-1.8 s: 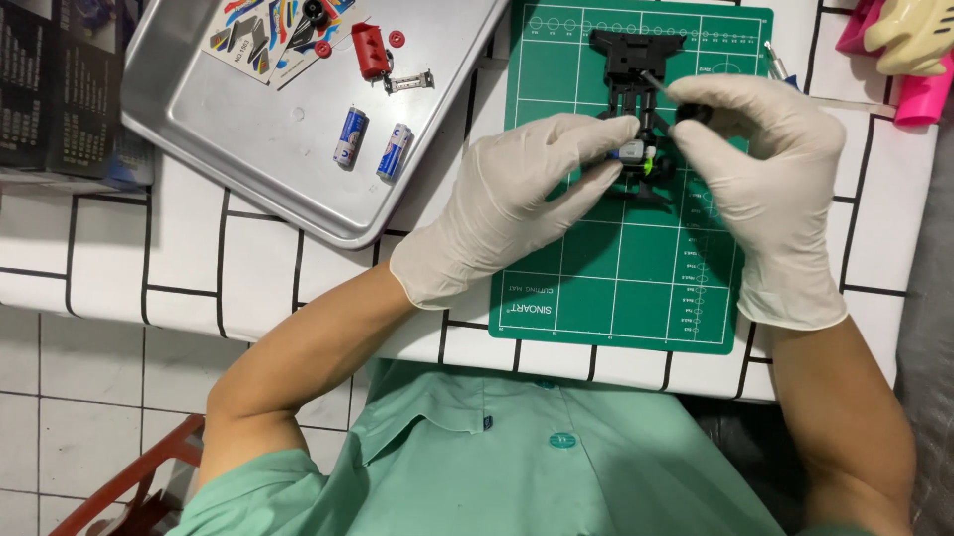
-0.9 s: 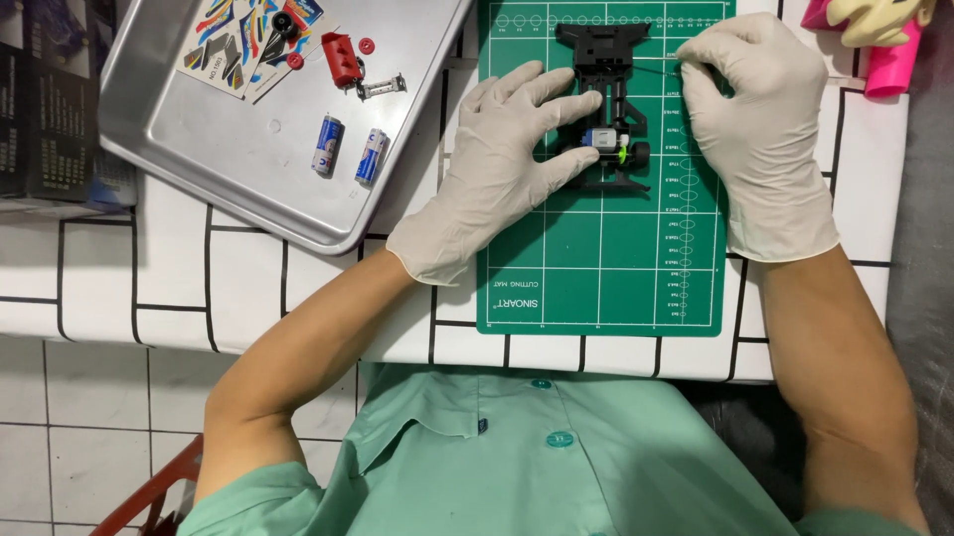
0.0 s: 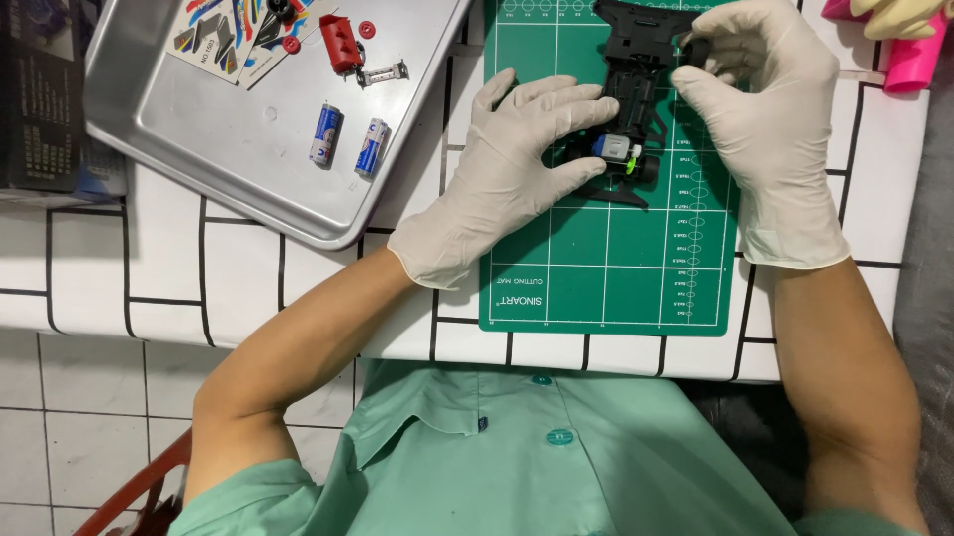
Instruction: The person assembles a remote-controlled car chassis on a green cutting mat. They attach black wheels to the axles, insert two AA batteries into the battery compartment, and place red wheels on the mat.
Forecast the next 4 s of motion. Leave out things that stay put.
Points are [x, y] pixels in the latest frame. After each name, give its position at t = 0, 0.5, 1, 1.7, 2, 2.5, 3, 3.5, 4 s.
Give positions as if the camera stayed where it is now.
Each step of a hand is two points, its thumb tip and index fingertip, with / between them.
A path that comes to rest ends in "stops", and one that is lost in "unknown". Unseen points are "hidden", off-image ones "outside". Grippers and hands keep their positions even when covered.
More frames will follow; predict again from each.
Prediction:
black toy car chassis: [630, 104] [630, 102] [631, 102] [632, 104] [632, 104] [630, 107] [609, 132] [616, 138] [618, 137]
black wheel with metal axle: [695, 52] [693, 56] [697, 55] [699, 55] [701, 55] [698, 58] [681, 79] [678, 84] [681, 89]
left hand: [603, 174]/[610, 108] [603, 177]/[609, 107] [603, 179]/[610, 108] [605, 179]/[611, 110] [604, 178]/[611, 108] [616, 166]/[604, 127] [592, 114]/[584, 68] [597, 125]/[588, 76] [597, 123]/[592, 73]
right hand: [680, 71]/[701, 31] [682, 69]/[704, 39] [687, 70]/[707, 37] [689, 65]/[703, 41] [690, 66]/[711, 41] [684, 67]/[707, 39] [663, 91]/[696, 56] [668, 105]/[693, 66] [669, 108]/[669, 74]

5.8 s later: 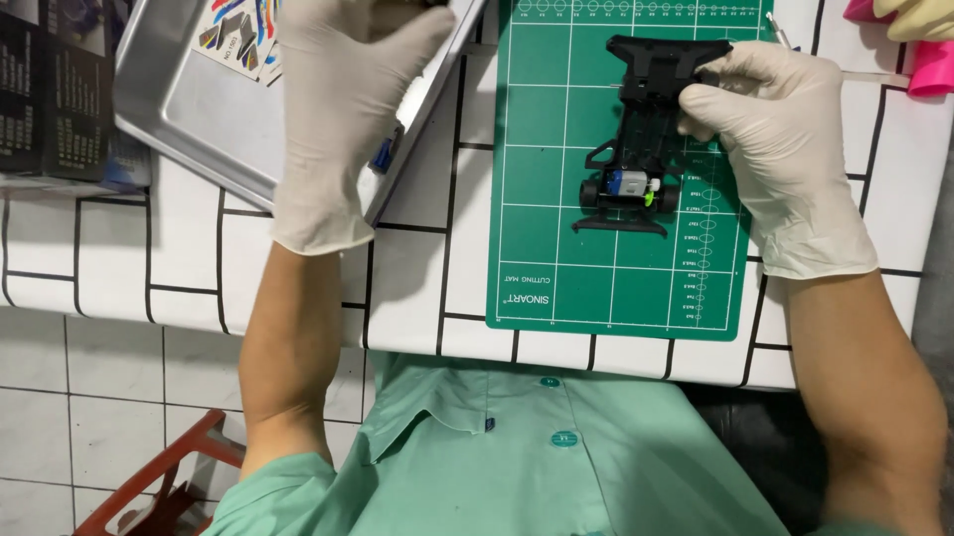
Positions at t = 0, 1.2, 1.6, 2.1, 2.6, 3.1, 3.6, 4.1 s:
left hand: [456, 16]/outside [592, 108]/[595, 64] [596, 110]/[595, 66] [598, 119]/[594, 70] [596, 125]/[591, 81] [597, 103]/[597, 83] [601, 120]/[596, 74] [588, 107]/[594, 70]
right hand: [677, 93]/[691, 80] [672, 99]/[689, 90] [669, 101]/[685, 91] [667, 99]/[679, 90] stops

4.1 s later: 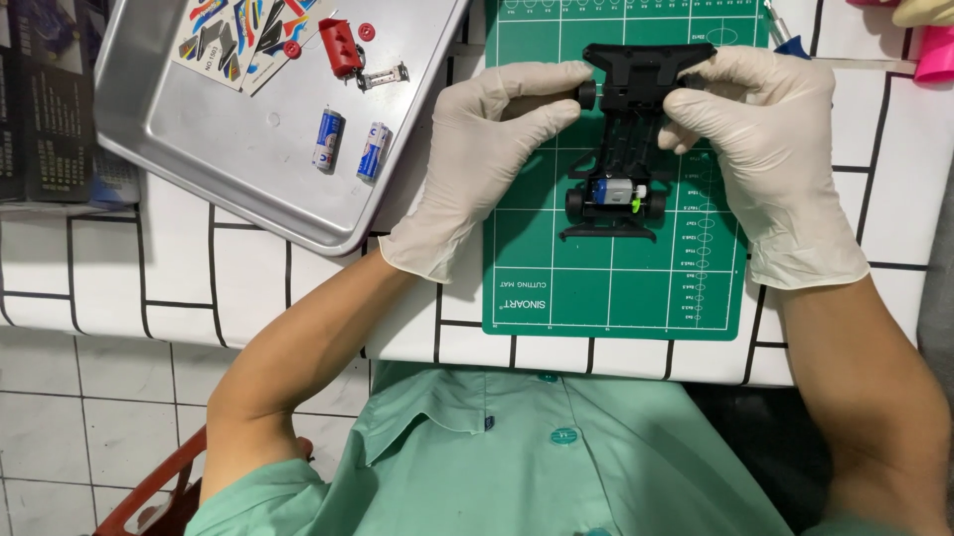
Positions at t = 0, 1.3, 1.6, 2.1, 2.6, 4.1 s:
black wheel with metal axle: [693, 83] [680, 86] [679, 88] [678, 88] [675, 90] [694, 111]
left hand: [578, 109]/[583, 71] [581, 103]/[578, 94] [583, 116]/[580, 74] [586, 119]/[579, 80] [585, 108]/[581, 80] [602, 113]/[601, 90]
right hand: [661, 94]/[670, 88] [658, 101]/[669, 94] [657, 100]/[664, 96] [651, 104]/[658, 98] [654, 104]/[658, 98] [624, 125]/[645, 60]

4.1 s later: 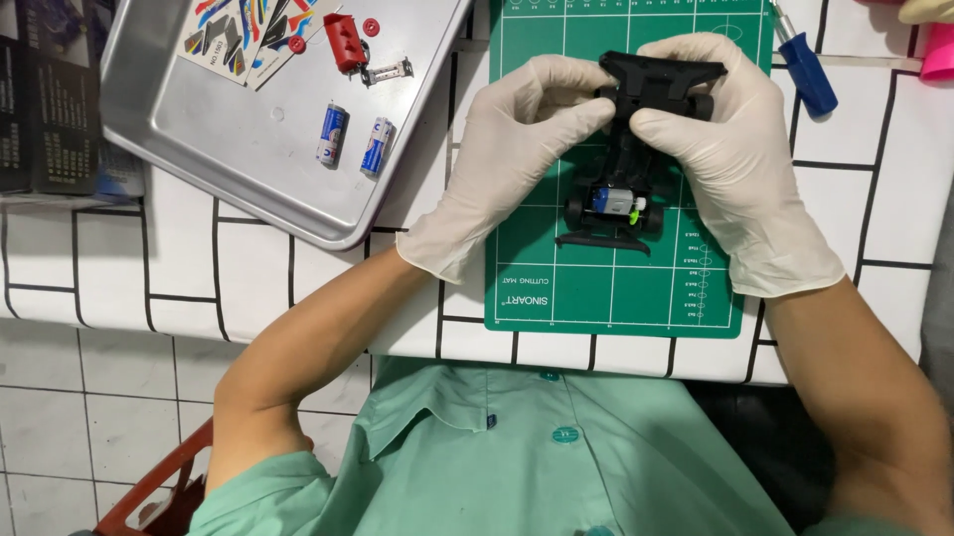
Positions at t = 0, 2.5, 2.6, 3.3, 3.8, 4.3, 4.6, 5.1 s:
black toy car chassis: [632, 152] [674, 151] [671, 150] [659, 153] stops
black wheel with metal axle: [699, 107] [747, 97] [745, 96] [726, 102] stops
black wheel hub: [605, 97] [642, 95] [641, 95] [629, 102] stops
black rubber tire: hidden [571, 6] [576, 32] [612, 100] stops
left hand: [607, 109]/[606, 86] [560, 28]/outside [570, 47]/[588, 3] [605, 118]/[613, 72] [608, 128]/[609, 88] [609, 133]/[606, 86] [612, 133]/[605, 89] [616, 128]/[611, 86]
right hand: [629, 121]/[650, 57] [645, 107]/[685, 50] [646, 106]/[685, 49] [629, 116]/[664, 50] [624, 118]/[658, 62] stops

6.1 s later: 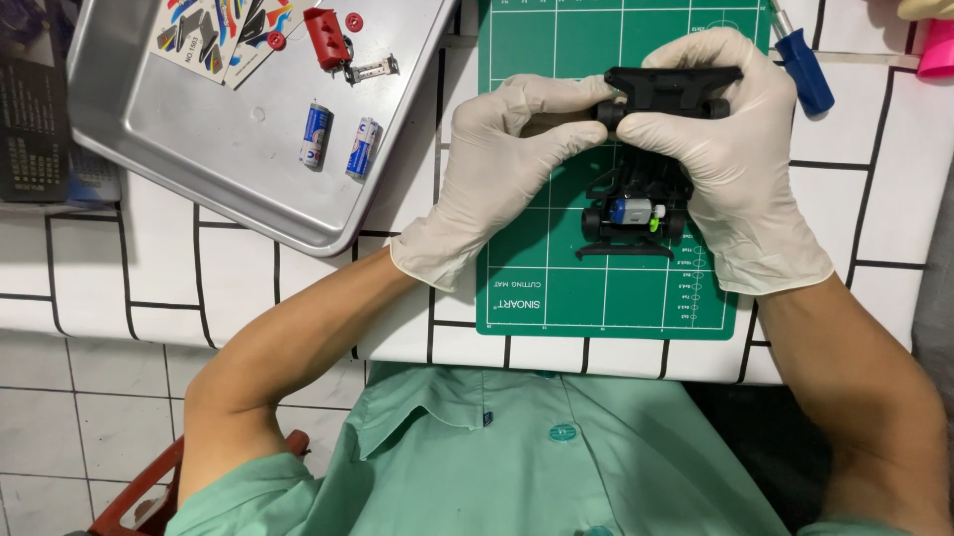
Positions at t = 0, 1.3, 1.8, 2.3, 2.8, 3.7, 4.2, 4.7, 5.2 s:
right hand: [615, 121]/[654, 72] [617, 118]/[653, 67] [609, 120]/[646, 73] [608, 119]/[644, 71] [605, 119]/[641, 74] [610, 118]/[643, 71] [605, 119]/[637, 73] [605, 122]/[632, 77] [613, 118]/[642, 56]

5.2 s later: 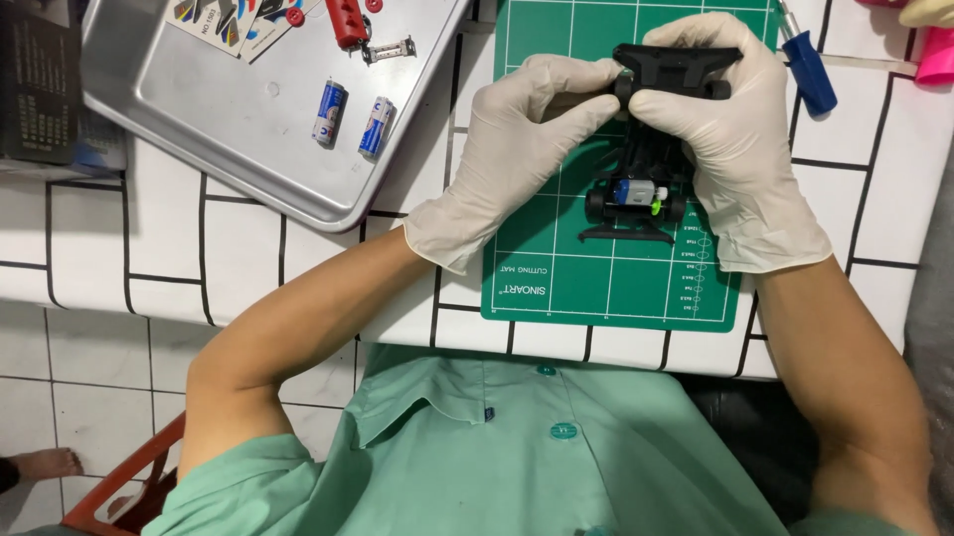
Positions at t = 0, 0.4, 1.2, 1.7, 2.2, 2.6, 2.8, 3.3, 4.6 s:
black toy car chassis: [650, 144] [649, 150] [630, 147] stops
black wheel with metal axle: [718, 91] [706, 91] [686, 91] stops
black rubber tire: [623, 89] [619, 87] [599, 84] [597, 87] [597, 86] [597, 86] [597, 86] [597, 86] hidden
blue AA battery: [329, 113] [329, 113] [329, 113] [329, 113] [329, 113] hidden hidden hidden [606, 132]
blue AA battery: [377, 127] [377, 127] [377, 127] [377, 127] [376, 128] [380, 120] [381, 116] [374, 120] [647, 120]
left hand: [612, 109]/[613, 72] [611, 106]/[617, 65] [585, 105]/[594, 38] [569, 79]/[559, 78] [385, 122]/[377, 107] [377, 129]/[381, 109] [369, 123]/[378, 110] [366, 125]/[386, 114] [642, 111]/[648, 76]
right hand: [628, 102]/[658, 44] [666, 73]/[665, 34] [675, 104]/[683, 38] [676, 100]/[671, 60] [714, 63]/[709, 40] [719, 59]/[711, 36] [722, 58]/[710, 37] [731, 52]/[716, 33] [657, 139]/[655, 119]

